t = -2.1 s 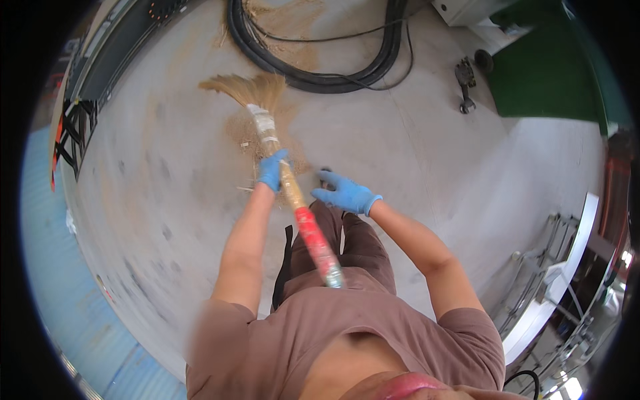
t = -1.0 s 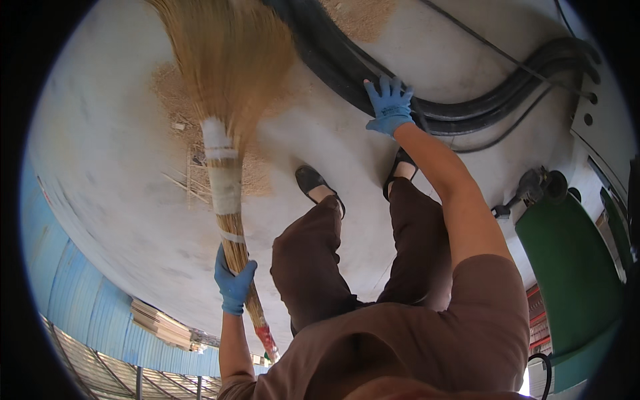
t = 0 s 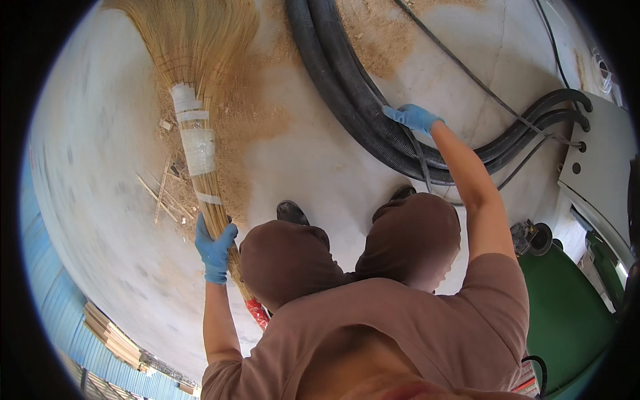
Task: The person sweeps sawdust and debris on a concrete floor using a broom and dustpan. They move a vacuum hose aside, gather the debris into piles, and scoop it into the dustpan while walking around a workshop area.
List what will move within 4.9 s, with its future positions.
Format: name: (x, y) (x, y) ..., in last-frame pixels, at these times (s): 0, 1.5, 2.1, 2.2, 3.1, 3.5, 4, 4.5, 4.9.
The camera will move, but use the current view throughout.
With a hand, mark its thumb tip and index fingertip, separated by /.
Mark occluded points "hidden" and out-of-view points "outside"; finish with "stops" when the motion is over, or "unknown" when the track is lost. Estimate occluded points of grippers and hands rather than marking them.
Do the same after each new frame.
straw broom with red taped handle: (200, 155) (225, 169) (336, 165) (332, 155) (152, 146) (206, 204) (258, 201) (144, 196) (149, 42)
pair of black corrugated hoses: (380, 130) (392, 83) (371, 93) (371, 94) (373, 95) (382, 103) (379, 107) (365, 107) (365, 75)
left hand: (232, 226)/(217, 210) (201, 287)/(206, 258) (297, 185)/(309, 166) (293, 172)/(303, 156) (165, 200)/(155, 195) (218, 270)/(199, 255) (235, 254)/(222, 234) (178, 241)/(172, 237) (178, 111)/(167, 103)
right hand: (384, 110)/(396, 122) (413, 46)/(376, 67) (409, 72)/(388, 89) (415, 76)/(395, 92) (414, 78)/(397, 95) (415, 82)/(400, 95) (409, 91)/(401, 106) (389, 100)/(387, 120) (361, 103)/(360, 72)

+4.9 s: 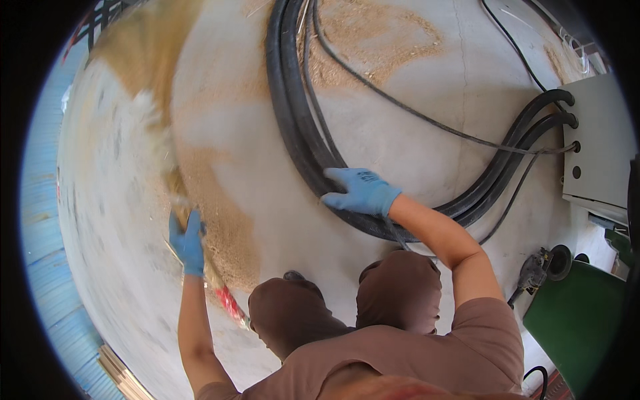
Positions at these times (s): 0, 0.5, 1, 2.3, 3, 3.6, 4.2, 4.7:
straw broom with red taped handle: (165, 155) (441, 23) (495, 87) (424, 31) (369, 17) (486, 77) (488, 99) (462, 87)
pair of black corrugated hoses: (325, 180) (280, 59) (280, 59) (280, 59) (280, 59) (280, 59) (291, 87) (287, 79)
thin black power cable: (420, 115) (420, 115) (420, 115) (391, 62) (378, 79) (380, 98) stops
left hand: (195, 212)/(186, 204) (443, 44)/(428, 41) (359, 97)/(375, 83) (354, 46)/(355, 42) (354, 64)/(358, 65) (337, 77)/(335, 66) (288, 110)/(295, 113) (291, 111)/(303, 112)
right hand: (329, 201)/(331, 169) (405, 96)/(420, 65) (483, 108)/(487, 105) (455, 171)/(474, 140) (428, 197)/(440, 152) (510, 175)/(527, 142) (495, 171)/(511, 156) (315, 121)/(325, 132)

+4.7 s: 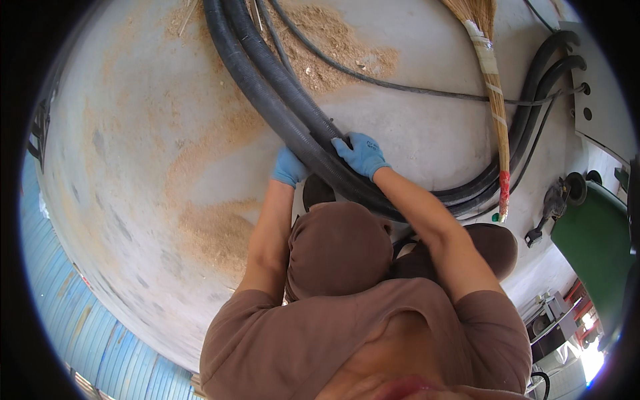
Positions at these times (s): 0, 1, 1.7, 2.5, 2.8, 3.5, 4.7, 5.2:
straw broom with red taped handle: (492, 85) (492, 85) (492, 85) (556, 138) (552, 290) (474, 310) (283, 298) (309, 339)
pair of black corrugated hoses: (310, 140) (313, 122) (464, 100) hidden hidden hidden hidden hidden
thin black power cable: (395, 86) (392, 88) (420, 79) (459, 69) (502, 35) outside outside (522, 9)
left hand: (304, 135)/(318, 130) (327, 118)/(336, 102) (335, 65)/(368, 54) (357, 19)/(398, 11) outside unknown
right hand: (339, 141)/(348, 141) (399, 93)/(401, 91) (465, 88)/(475, 80) (541, 162)/(545, 153) (527, 313)/(541, 303) (454, 343)/(466, 308) (293, 342)/(300, 290) (335, 377)/(330, 328)

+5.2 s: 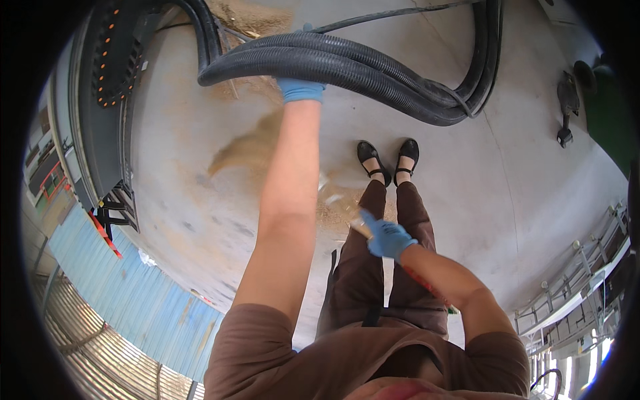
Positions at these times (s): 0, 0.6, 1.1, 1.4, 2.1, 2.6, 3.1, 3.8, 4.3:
straw broom with red taped handle: (345, 205) (335, 142) (259, 163) (253, 169) (274, 164) (269, 138) (279, 78) (217, 171) (275, 78)
pair of black corrugated hoses: (315, 60) (307, 29) (300, 35) (302, 44) (303, 42) (285, 45) outside (259, 20) (276, 18)
thin black power cable: (365, 18) outside (385, 0) (385, 7) (389, 8) (391, 11) outside outside outside
left hand: (273, 43)/(298, 27) (267, 21)/(280, 11) (260, 30)/(269, 19) (263, 36)/(271, 24) (263, 40)/(273, 32) (261, 37)/(271, 26) (233, 11)/outside (284, 19)/(275, 6) (253, 13)/(273, 1)
right hand: (373, 239)/(366, 210) (331, 91)/(335, 74) (287, 205)/(280, 197) (315, 218)/(305, 200) (308, 217)/(306, 198) (315, 207)/(313, 187) (281, 71)/(293, 50) (234, 191)/(237, 179) (280, 140)/(284, 130)

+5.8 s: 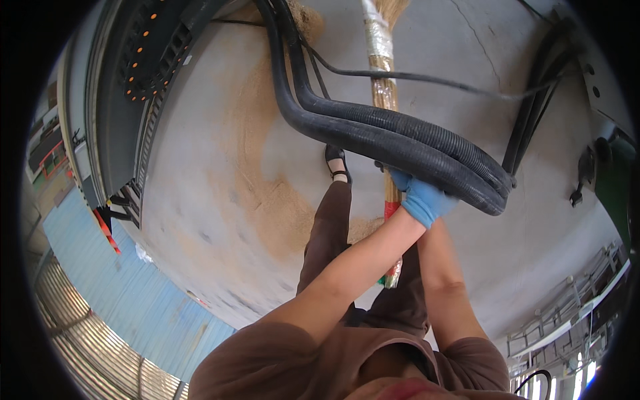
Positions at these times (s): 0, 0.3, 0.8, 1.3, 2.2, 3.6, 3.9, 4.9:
straw broom with red taped handle: (384, 90) (391, 94) (420, 107) (410, 139) (261, 64) (302, 210) (233, 167) (283, 187)
pair of black corrugated hoses: (405, 145) (366, 135) (354, 149) (311, 148) (279, 102) (292, 104) (285, 106) (298, 111)
thin black power cable: (420, 78) (420, 78) (420, 78) (319, 92) (293, 65) (298, 67) (296, 70) (310, 83)
left hand: (428, 147)/(453, 143) (374, 193)/(399, 220) (313, 93)/(327, 87) (293, 84)/(299, 77) (245, 61)/(266, 52) (249, 62)/(273, 55) (247, 63)/(270, 58) (245, 68)/(272, 63)
right hand: (376, 160)/(379, 157) (376, 163)/(377, 160) (417, 185)/(408, 180) (400, 203)/(400, 198) (274, 119)/(281, 110) (290, 167)/(295, 159) (242, 203)/(244, 199) (289, 222)/(293, 207)

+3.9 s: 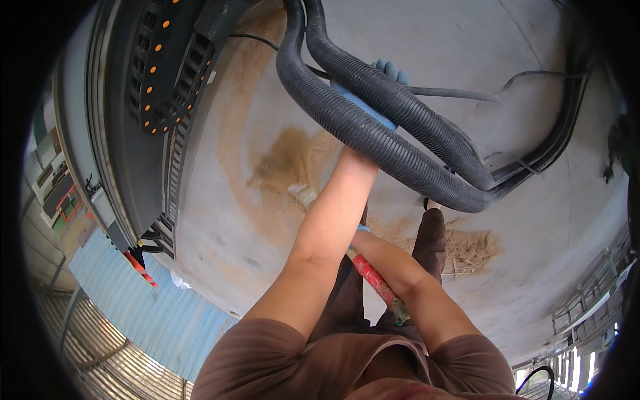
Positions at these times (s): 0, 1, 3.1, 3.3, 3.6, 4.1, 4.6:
straw broom with red taped handle: (305, 197) (368, 212) (279, 169) (285, 165) (272, 159) (237, 130) (227, 177)
pair of black corrugated hoses: (380, 125) (394, 131) (380, 98) (381, 110) (296, 127) stops
thin black power cable: (440, 92) (453, 101) (317, 80) (345, 102) (421, 128) stops
left hand: (342, 73)/(376, 68) (348, 80)/(383, 74) (376, 88)/(397, 91) (368, 123)/(372, 127) (278, 163)/(275, 152) (303, 249)/(290, 246) (289, 243)/(287, 241)
right hand: (326, 238)/(324, 232) (381, 250)/(380, 231) (303, 216)/(300, 188) (303, 218)/(307, 194) (301, 211)/(303, 195) (240, 158)/(247, 131) (242, 196)/(237, 176)

